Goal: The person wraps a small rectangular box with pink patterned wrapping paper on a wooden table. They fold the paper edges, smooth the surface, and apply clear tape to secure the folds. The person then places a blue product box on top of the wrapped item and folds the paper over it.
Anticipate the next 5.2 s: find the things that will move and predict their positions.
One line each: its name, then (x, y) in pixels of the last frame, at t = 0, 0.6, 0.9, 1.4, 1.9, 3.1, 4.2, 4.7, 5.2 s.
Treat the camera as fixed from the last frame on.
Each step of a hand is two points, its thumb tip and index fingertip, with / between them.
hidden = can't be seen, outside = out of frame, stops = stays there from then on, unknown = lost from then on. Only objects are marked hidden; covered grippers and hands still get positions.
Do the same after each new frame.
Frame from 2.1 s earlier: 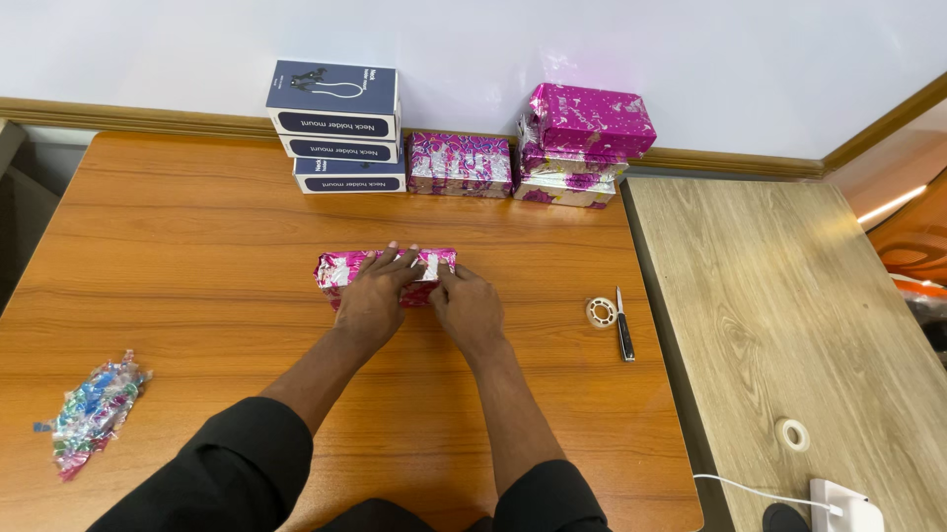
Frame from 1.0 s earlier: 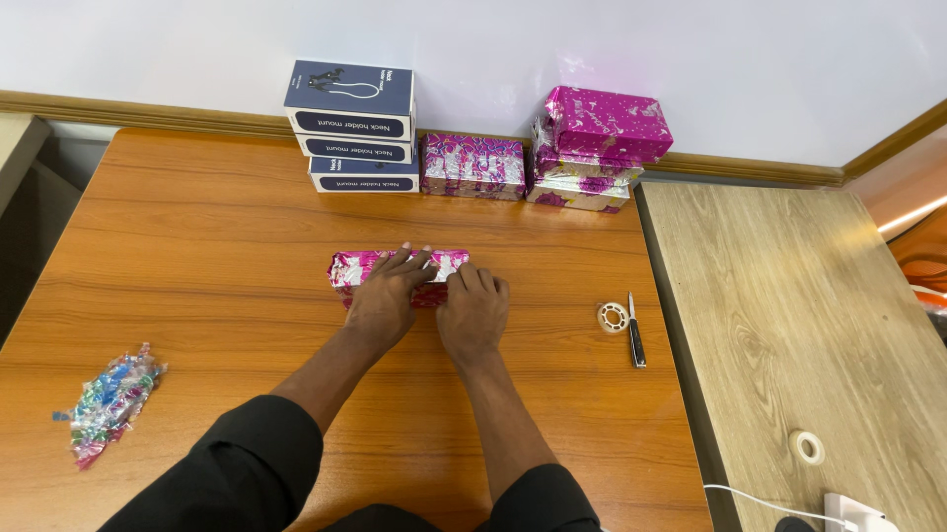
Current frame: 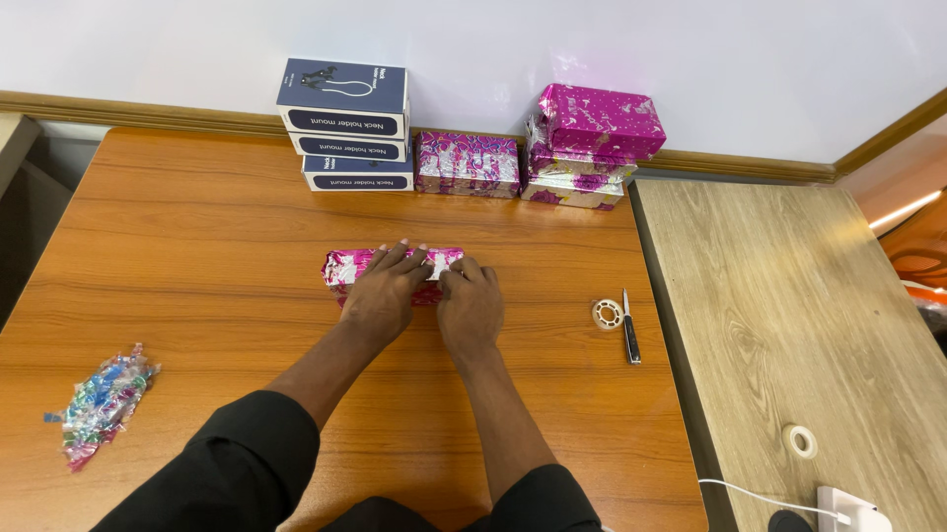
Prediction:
small strip of clear tape: hidden hidden hidden (463, 237) (442, 249) (321, 317) (184, 340) (163, 335) (135, 345)
left hand: (402, 292)/(429, 266) (413, 287)/(427, 268) (401, 289)/(424, 256) (407, 299)/(433, 266) (401, 307)/(433, 268) (317, 316)/(338, 325) (177, 348)/(192, 347) (159, 341)/(174, 348) (135, 344)/(146, 351)
right hand: (450, 286)/(441, 281) (454, 282)/(447, 269) (453, 272)/(448, 264) (470, 233)/(470, 234) (449, 252)/(452, 235) (330, 317)/(318, 306) (198, 350)/(212, 342) (177, 350)/(180, 344) (156, 359)/(157, 360)

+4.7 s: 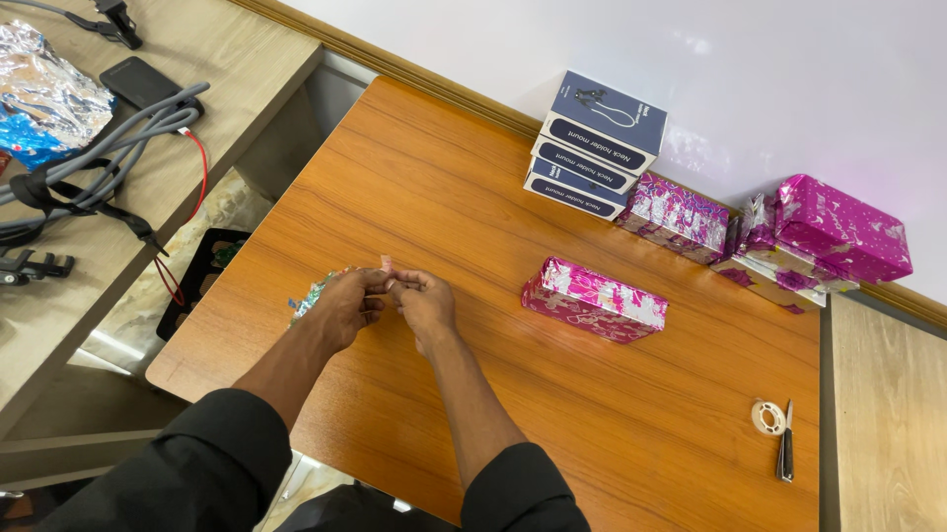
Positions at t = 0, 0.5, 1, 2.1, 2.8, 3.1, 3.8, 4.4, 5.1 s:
small strip of clear tape: (386, 266) (367, 265) (354, 268) (338, 271) (330, 274) (336, 271) hidden hidden hidden
left hand: (384, 270)/(390, 280) (369, 265)/(372, 274) (355, 269)/(359, 275) (332, 259)/(332, 264) (324, 270)/(324, 268) (328, 259)/(330, 259) (334, 254)/(335, 255) (340, 262)/(341, 262) (347, 257)/(347, 252)
right hand: (390, 282)/(391, 278) (374, 283)/(375, 284) (360, 281)/(360, 288) (339, 274)/(343, 285) (328, 283)/(329, 297) (329, 278)/(328, 286) (331, 272)/(329, 281) (334, 272)/(330, 281) (331, 265)/(333, 280)

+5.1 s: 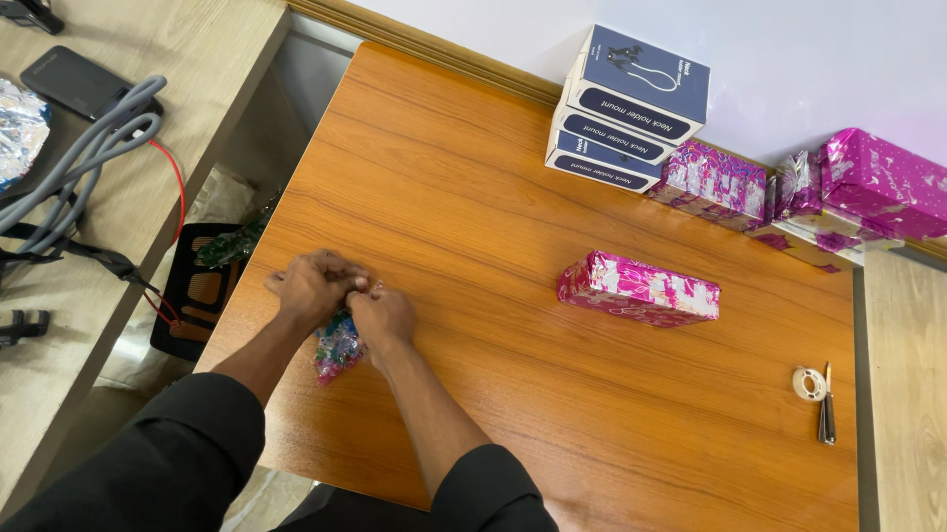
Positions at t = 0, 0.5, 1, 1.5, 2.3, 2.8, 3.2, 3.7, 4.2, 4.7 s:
pink foil-wrapped box: (639, 290) (639, 290) (639, 290) (639, 290) (639, 290) (639, 290) (644, 305) (638, 316) (632, 305) (641, 314)
left hand: (362, 278)/(361, 273) (369, 295)/(371, 286) (371, 287)/(356, 278) (364, 318)/(372, 295) (413, 316)/(430, 294) (544, 300)/(552, 272) (585, 303)/(602, 265) (591, 307)/(587, 284) (578, 286)/(583, 274) (577, 315)/(590, 283)
right hand: (352, 298)/(357, 315) (362, 293)/(363, 313) (359, 308)/(361, 323) (375, 322)/(376, 340) (471, 307)/(468, 319) (576, 316)/(578, 318) (652, 328)/(672, 305) (627, 316)/(637, 300) (594, 303)/(598, 289) (612, 328)/(618, 307)

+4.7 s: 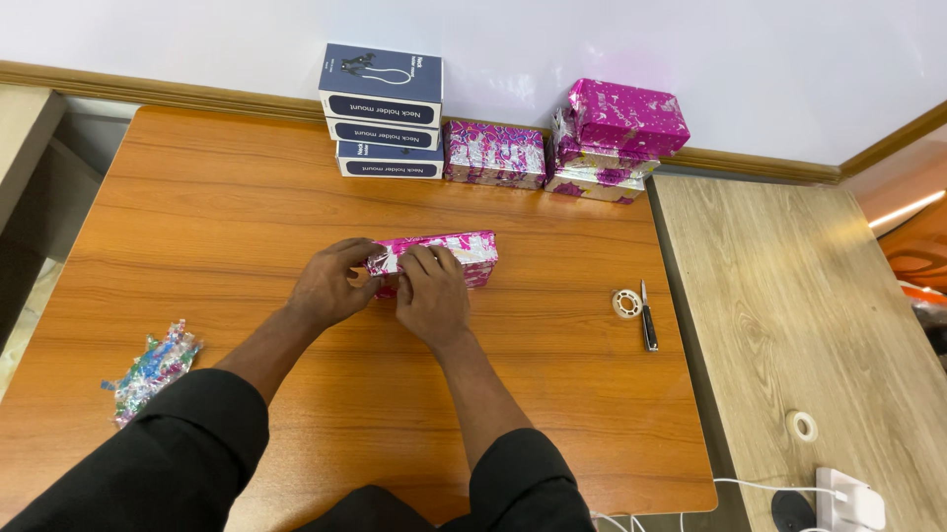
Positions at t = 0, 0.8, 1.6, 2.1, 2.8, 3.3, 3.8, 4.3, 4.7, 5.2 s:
right hand: (403, 280)/(399, 259) (404, 277)/(410, 270) (409, 278)/(410, 267) (406, 275)/(410, 268) (398, 283)/(399, 264) (405, 277)/(403, 271) (399, 279)/(406, 277) (402, 282)/(402, 277) (394, 283)/(399, 278) (416, 251)/(422, 249)

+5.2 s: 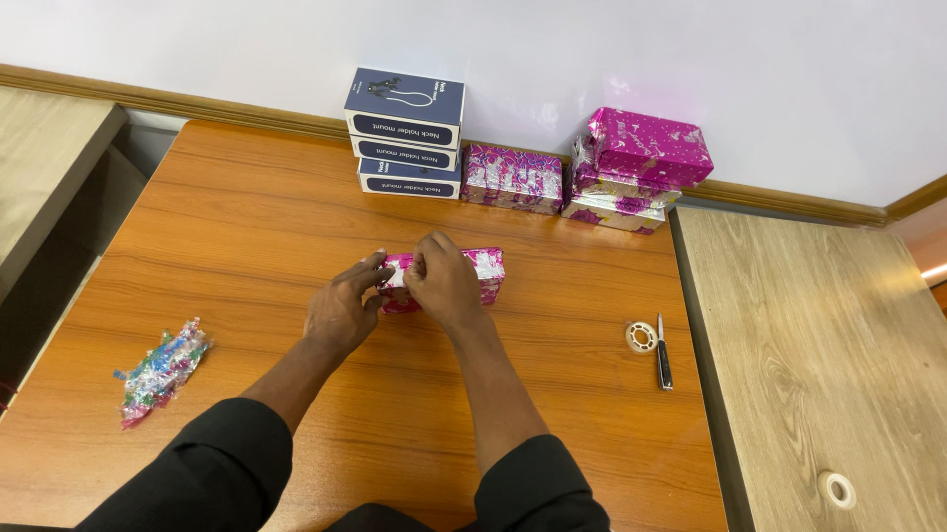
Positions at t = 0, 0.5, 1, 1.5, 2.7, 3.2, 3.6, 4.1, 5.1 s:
small strip of clear tape: hidden hidden (398, 285) (430, 253) (341, 308) (285, 331) (237, 357) (204, 360) (197, 361)
left hand: (381, 299)/(392, 274) (385, 300)/(387, 274) (380, 305)/(390, 281) (383, 306)/(390, 284) (328, 301)/(332, 302) (270, 323)/(270, 314) (218, 348)/(217, 338) (179, 364)/(165, 355) (185, 377)/(184, 381)
right hand: (415, 267)/(421, 265) (400, 283)/(399, 284) (405, 272)/(406, 275) (433, 246)/(432, 253) (351, 310)/(346, 297) (297, 349)/(294, 341) (253, 368)/(245, 359) (213, 358)/(222, 349) (210, 348)/(210, 340)

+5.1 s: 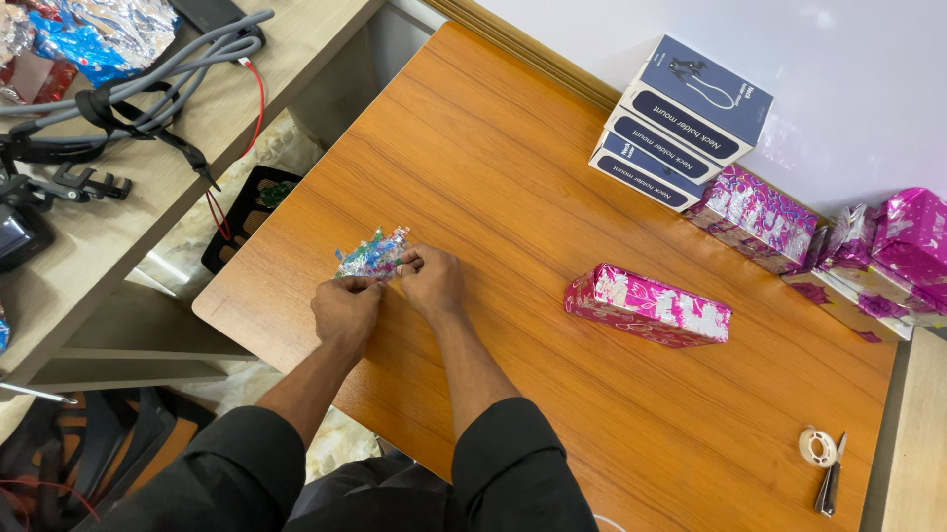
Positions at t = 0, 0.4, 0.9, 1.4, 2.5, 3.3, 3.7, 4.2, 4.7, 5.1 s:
pink foil-wrapped box: (647, 306) (647, 306) (647, 306) (647, 306) (647, 306) (634, 314) (644, 319) (648, 328) (650, 337) (642, 324)
left hand: (378, 285)/(373, 286) (379, 284)/(370, 293) (371, 289)/(364, 290) (379, 301)/(389, 266) (395, 312)/(392, 270) (583, 302)/(563, 276) (601, 298)/(589, 269) (618, 299)/(607, 280) (600, 296)/(600, 290) (587, 329)/(588, 275)
right hand: (402, 266)/(405, 259) (406, 269)/(408, 263) (420, 261)/(420, 262) (418, 281)/(422, 265) (432, 305)/(435, 289) (642, 362)/(640, 365) (703, 338)/(720, 324) (700, 343)/(704, 338) (711, 350)/(709, 346) (714, 346)/(712, 340)

